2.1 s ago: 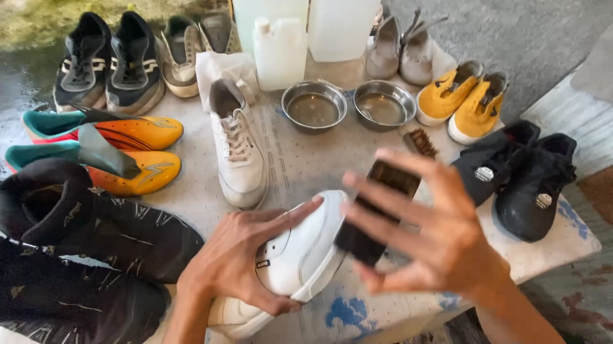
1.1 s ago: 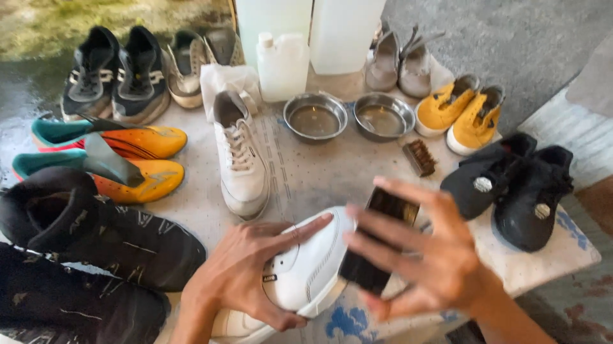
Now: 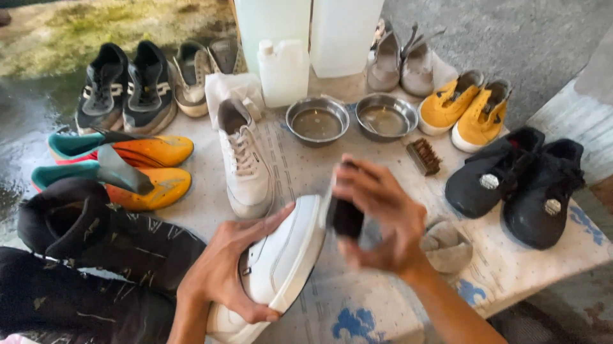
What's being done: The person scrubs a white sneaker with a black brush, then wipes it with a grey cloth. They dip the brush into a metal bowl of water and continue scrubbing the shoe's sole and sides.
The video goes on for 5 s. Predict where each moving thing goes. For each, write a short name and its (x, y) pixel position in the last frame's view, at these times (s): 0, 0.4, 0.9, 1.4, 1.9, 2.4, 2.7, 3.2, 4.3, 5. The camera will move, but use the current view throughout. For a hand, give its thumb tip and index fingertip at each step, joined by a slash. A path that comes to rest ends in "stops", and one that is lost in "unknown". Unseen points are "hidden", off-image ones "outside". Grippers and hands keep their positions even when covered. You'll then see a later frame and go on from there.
black brush with white bristles: (346, 201) (343, 215) (341, 219) (344, 205) (342, 197) (345, 194) (344, 205) (336, 196) (338, 190) (332, 221)
right hand: (337, 233)/(339, 185) (336, 251)/(335, 197) (336, 263)/(338, 204) (345, 241)/(343, 186) (341, 221)/(347, 177) (338, 220)/(342, 174) (341, 232)/(345, 181) (330, 225)/(332, 171) (323, 226)/(322, 179) (309, 274)/(316, 214)

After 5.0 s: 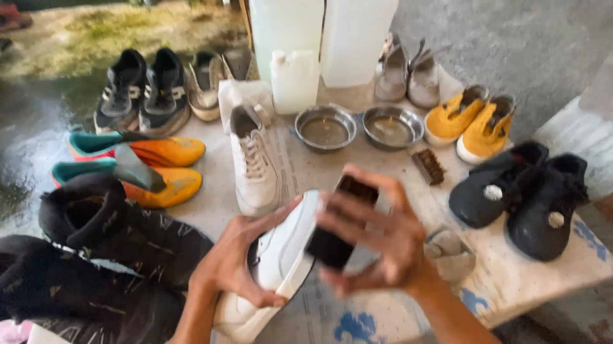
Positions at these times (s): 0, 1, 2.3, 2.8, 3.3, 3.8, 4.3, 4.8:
black brush with white bristles: (341, 222) (345, 219) (350, 203) (348, 202) (338, 185) (343, 195) (347, 199) (345, 187)
right hand: (318, 271)/(327, 214) (329, 258)/(338, 215) (348, 244)/(335, 191) (365, 226)/(336, 178) (343, 204)/(334, 161) (352, 220)/(338, 174) (353, 227)/(344, 176) (343, 201)/(338, 166)

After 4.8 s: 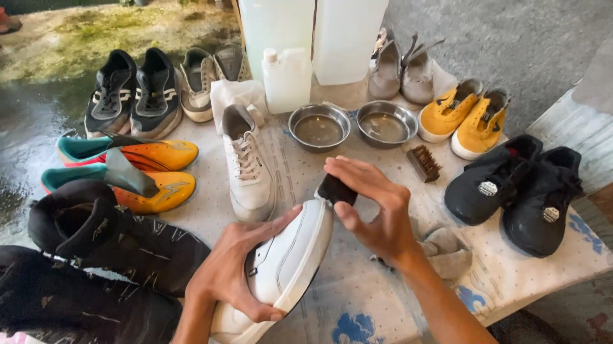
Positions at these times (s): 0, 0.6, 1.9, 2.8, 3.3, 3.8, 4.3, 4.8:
white sneaker: (279, 272) (280, 272) (308, 288) (310, 290) (315, 291) (310, 288) (311, 288) (313, 293)
black brush with white bristles: (337, 188) (340, 189) (368, 237) (344, 221) (364, 230) (373, 247) (370, 215) (378, 250)
left hand: (283, 312)/(301, 208) (287, 310)/(304, 205) outside/(312, 261) (316, 342)/(311, 271) (323, 337)/(318, 270) (321, 331)/(316, 262) (322, 334)/(314, 262) (322, 339)/(319, 267)
right hand: (336, 202)/(330, 167) (327, 220)/(327, 174) (413, 292)/(352, 219) (346, 242)/(315, 206) (369, 285)/(338, 231) (392, 312)/(342, 248) (372, 266)/(340, 208) (395, 317)/(344, 250)

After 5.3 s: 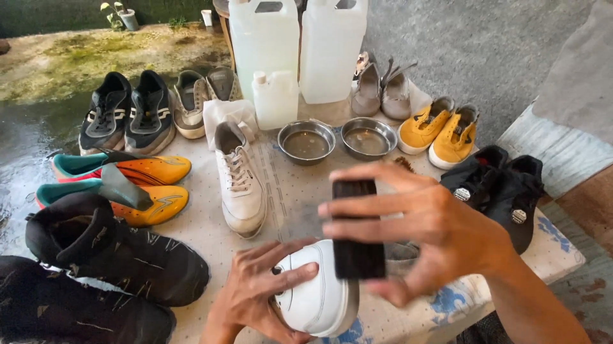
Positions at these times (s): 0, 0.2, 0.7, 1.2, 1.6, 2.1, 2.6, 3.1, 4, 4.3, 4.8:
white sneaker: (310, 290) (308, 288) (312, 289) (313, 298) (311, 299) (287, 277) (284, 257) (276, 241) (281, 236) (283, 234) (284, 232)
black brush with white bristles: (357, 229) (356, 213) (355, 224) (355, 238) (360, 257) (336, 248) (329, 198) (318, 195) (327, 201) (330, 201) (331, 209)
left hand: (316, 332)/(317, 268) (314, 329)/(312, 261) (317, 329)/(315, 266) (315, 343)/(318, 280) outside/(317, 291) (296, 323)/(281, 248) (291, 308)/(276, 219) (284, 292)/(270, 201) (286, 285)/(273, 196) (290, 287)/(277, 194) (292, 284)/(278, 191)
right hand: (365, 285)/(331, 233) (354, 265)/(331, 212) (361, 275)/(331, 228) (377, 266)/(329, 237) (396, 299)/(340, 253) (348, 312)/(330, 241) (319, 247)/(321, 190) (303, 242)/(311, 195) (306, 243)/(317, 201) (305, 243)/(316, 201) (308, 245)/(312, 212)

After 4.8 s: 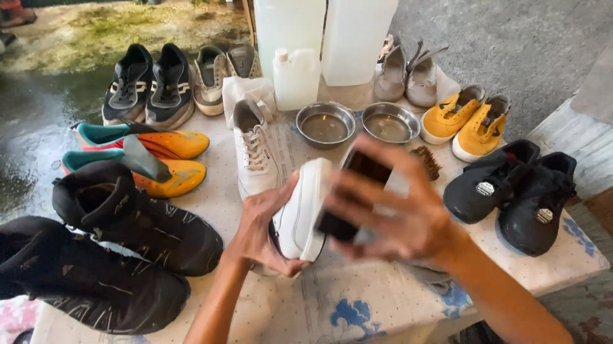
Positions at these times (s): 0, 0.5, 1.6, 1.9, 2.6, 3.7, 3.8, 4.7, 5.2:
white sneaker: (301, 214) (303, 217) (309, 218) (307, 218) (301, 212) (297, 220) (301, 228) (308, 246) (304, 238)
black brush with white bristles: (352, 193) (346, 207) (358, 168) (356, 182) (344, 161) (342, 174) (353, 173) (422, 159) (407, 165)
left hand: (305, 266)/(296, 173) (311, 264)/(306, 177) (311, 267)/(305, 177) (309, 266)/(303, 175) (301, 268)/(295, 177) (302, 270)/(290, 182) (302, 276)/(293, 186) (330, 273)/(336, 176) (330, 252)/(326, 168)
right hand: (325, 228)/(335, 195) (331, 257)/(328, 210) (366, 206)/(365, 164) (339, 226)/(350, 178) (342, 195)/(344, 145) (354, 168)/(354, 190) (363, 167)/(333, 168) (461, 156)/(417, 140) (432, 159)/(406, 157)

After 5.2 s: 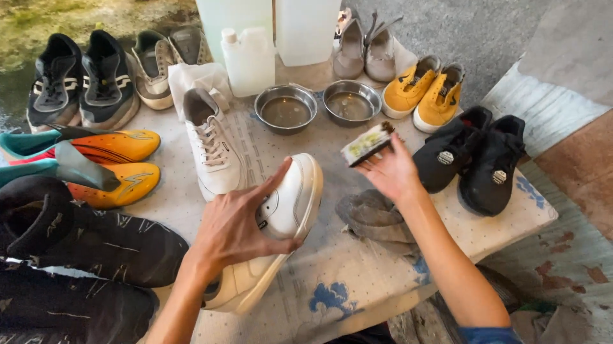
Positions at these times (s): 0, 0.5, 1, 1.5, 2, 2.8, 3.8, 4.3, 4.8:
white sneaker: (270, 232) (270, 233) (277, 225) (276, 220) (281, 224) (281, 228) (310, 260) (308, 268) (284, 237)
black brush with white bristles: (368, 144) (351, 156) stops
grey cloth: (378, 220) (378, 220) (388, 221) (357, 219) (349, 222) (340, 236) (393, 184) (390, 208) (408, 253)
left hand: (299, 243)/(286, 157) (298, 236)/(286, 156) (310, 232)/(289, 149) (304, 230)/(281, 148) (314, 235)/(287, 152) (309, 250)/(286, 164) (327, 266)/(360, 225) (338, 268)/(360, 232) (327, 257)/(299, 202)
right hand: (393, 135)/(369, 136) (377, 155)/(387, 136) (393, 214)/(392, 185) (355, 211)/(373, 185) (334, 204)/(344, 183) (335, 202)/(335, 191) (326, 186)/(320, 178) (343, 216)/(332, 217) (363, 236)/(357, 220)

